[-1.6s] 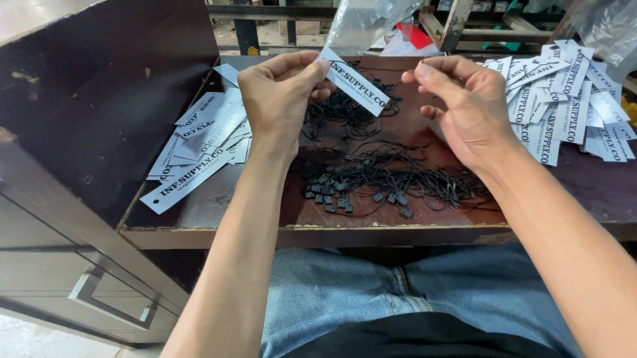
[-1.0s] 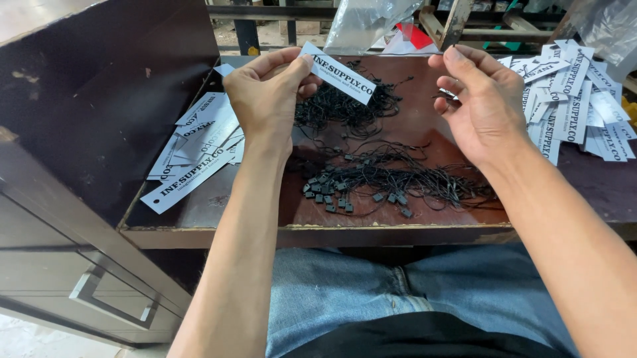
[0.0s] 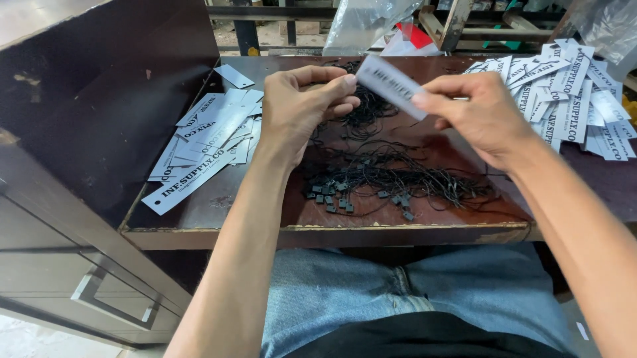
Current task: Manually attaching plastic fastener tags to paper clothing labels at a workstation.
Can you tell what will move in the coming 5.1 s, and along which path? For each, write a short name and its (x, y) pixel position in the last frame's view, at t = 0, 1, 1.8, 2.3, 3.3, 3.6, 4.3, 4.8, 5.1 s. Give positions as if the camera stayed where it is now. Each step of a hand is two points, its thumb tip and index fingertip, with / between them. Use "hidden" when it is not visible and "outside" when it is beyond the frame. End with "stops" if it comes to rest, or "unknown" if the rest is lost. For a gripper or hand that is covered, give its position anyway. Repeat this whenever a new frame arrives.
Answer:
white printed paper label: (392, 87) (525, 83) (525, 91) stops
black string fastener: hidden hidden hidden hidden hidden hidden (318, 107) (321, 95) (324, 84)
left hand: (356, 79)/(353, 77) (272, 87)/(280, 98) (280, 111)/(290, 120) (292, 99)/(290, 109) (312, 64)/(274, 54) (336, 71)/(330, 85) (305, 107)/(311, 101) (313, 89)/(317, 99) (323, 88)/(323, 85)
right hand: (413, 106)/(404, 102) (548, 84)/(545, 84) (367, 110)/(367, 110) (349, 101)/(351, 100) (339, 100)/(336, 102) (329, 97)/(321, 76) (332, 111)/(318, 107) (327, 107)/(312, 93) (321, 103)/(316, 97)

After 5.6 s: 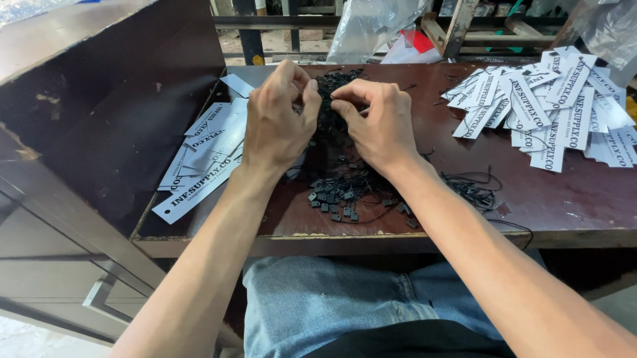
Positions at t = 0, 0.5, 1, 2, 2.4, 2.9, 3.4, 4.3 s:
white printed paper label: hidden hidden hidden (226, 133) (226, 133) (226, 133) (226, 133) (248, 117)
black string fastener: (324, 97) (333, 101) (323, 97) (337, 102) (330, 105) (333, 111) (325, 107) (342, 106)
left hand: (313, 82)/(306, 91) (302, 100)/(303, 98) (273, 92)/(284, 89) (323, 116)/(344, 90) (327, 110)/(333, 110) (324, 120)/(351, 97) (326, 112)/(337, 100) (254, 113)/(246, 117)
right hand: (326, 96)/(328, 100) (355, 93)/(347, 95) (350, 91)/(354, 93) (336, 103)/(364, 56) (319, 113)/(365, 56) (331, 114)/(363, 63) (315, 119)/(326, 96) (339, 95)/(345, 92)

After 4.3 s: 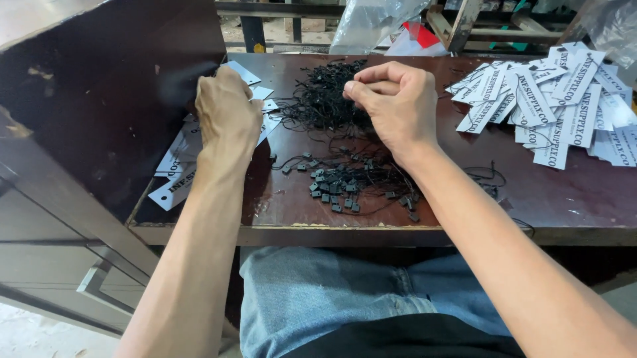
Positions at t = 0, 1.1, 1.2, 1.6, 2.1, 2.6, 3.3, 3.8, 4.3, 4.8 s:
white printed paper label: (249, 104) (272, 85) (285, 94) (314, 109) (323, 121) (326, 121) (327, 121) (338, 122) (338, 124) (345, 114)
black string fastener: (346, 95) (341, 91) (340, 91) (335, 89) (341, 93) (345, 93) (340, 91) (332, 92) (331, 88) (326, 81)
left hand: (256, 101)/(247, 104) (284, 43)/(260, 28) (294, 55)/(277, 42) (320, 81)/(313, 64) (328, 91)/(327, 75) (332, 92)/(330, 79) (330, 93)/(333, 86) (327, 88)/(330, 97) (333, 92)/(327, 79) (322, 83)/(322, 86)
right hand: (344, 84)/(350, 81) (338, 91)/(338, 87) (337, 92)/(336, 87) (330, 91)/(336, 91) (334, 96)/(331, 87) (341, 92)/(333, 88) (334, 93)/(324, 90) (326, 97)/(330, 76) (329, 93)/(332, 95) (329, 76)/(330, 79)

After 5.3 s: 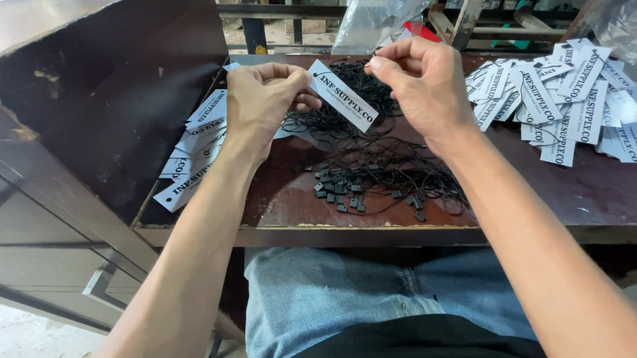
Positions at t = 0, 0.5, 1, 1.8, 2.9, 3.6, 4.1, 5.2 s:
white printed paper label: (342, 96) (336, 89) (334, 80) (339, 87) (358, 91) (343, 90) (327, 75) (501, 30)
black string fastener: (340, 69) (362, 64) (322, 69) (332, 74) (343, 76) (337, 78) (346, 80) hidden
left hand: (307, 81)/(313, 84) (301, 67)/(305, 79) (297, 65)/(299, 68) (308, 65)/(305, 70) (333, 91)/(331, 80) (313, 67)/(316, 74) (296, 55)/(297, 58) (307, 59)/(313, 68)
right hand: (370, 65)/(372, 64) (433, 58)/(431, 57) (429, 90)/(431, 84) (340, 90)/(342, 89) (367, 92)/(363, 93) (370, 91)/(369, 87) (393, 95)/(393, 96) (517, 66)/(520, 73)

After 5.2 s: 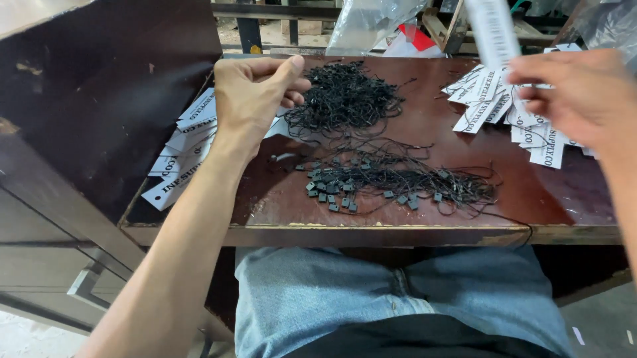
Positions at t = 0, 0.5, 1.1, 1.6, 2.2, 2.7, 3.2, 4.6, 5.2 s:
white printed paper label: (494, 32) (554, 67) stops
white printed paper label: hidden hidden hidden hidden hidden hidden (222, 118) (321, 113) (355, 103)
black string fastener: hidden hidden hidden hidden (407, 163) (407, 163) (407, 163) (404, 168) (385, 107)
bunch of black string fasteners: (395, 182) (395, 182) (388, 171) (379, 152) (338, 120) (342, 117) stops
left hand: (301, 57)/(307, 67) (374, 175)/(369, 140) (372, 191)/(353, 152) (357, 137)/(355, 134) (375, 172)/(380, 167) (322, 136)/(340, 123) (218, 118)/(224, 100) (331, 118)/(330, 95) (369, 104)/(357, 79)
right hand: (509, 68)/(512, 74) (568, 73)/(575, 87) (407, 155)/(408, 153) (431, 197)/(419, 171) (362, 114)/(369, 116) (387, 122)/(384, 119) (392, 112)/(403, 101) (402, 172)/(404, 177) (384, 101)/(383, 98)

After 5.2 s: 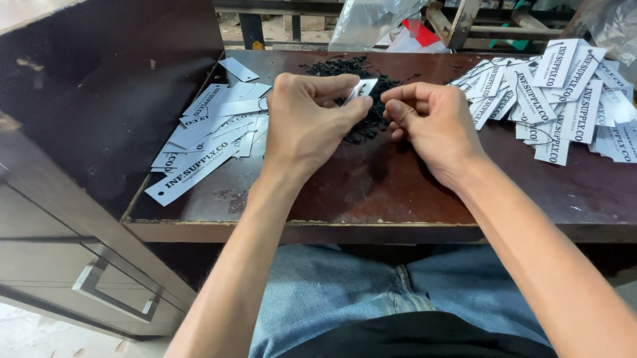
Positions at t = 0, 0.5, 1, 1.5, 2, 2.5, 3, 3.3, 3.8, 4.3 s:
white printed paper label: (353, 101) (360, 131) (363, 130) (361, 131) (361, 125) (365, 126) (378, 136) (375, 139) (364, 142) (372, 137)
black string fastener: (384, 105) (385, 101) (386, 101) (384, 100) (382, 94) (380, 96) (380, 100) (370, 103) (341, 103) (306, 82)
left hand: (368, 102)/(355, 78) (383, 113)/(369, 90) (391, 116)/(378, 91) (384, 114)/(370, 93) (370, 103)/(368, 90) (378, 107)/(371, 88) (373, 105)/(374, 90) (366, 104)/(370, 94) (326, 87)/(329, 79) (277, 66)/(277, 64)
right hand: (384, 100)/(382, 97) (378, 89)/(369, 102) (378, 98)/(367, 110) (382, 92)/(367, 108) (383, 88)/(375, 103) (378, 91)/(370, 104) (366, 91)/(361, 104) (365, 89)/(356, 103) (351, 137)/(360, 109) (364, 131)/(366, 121)

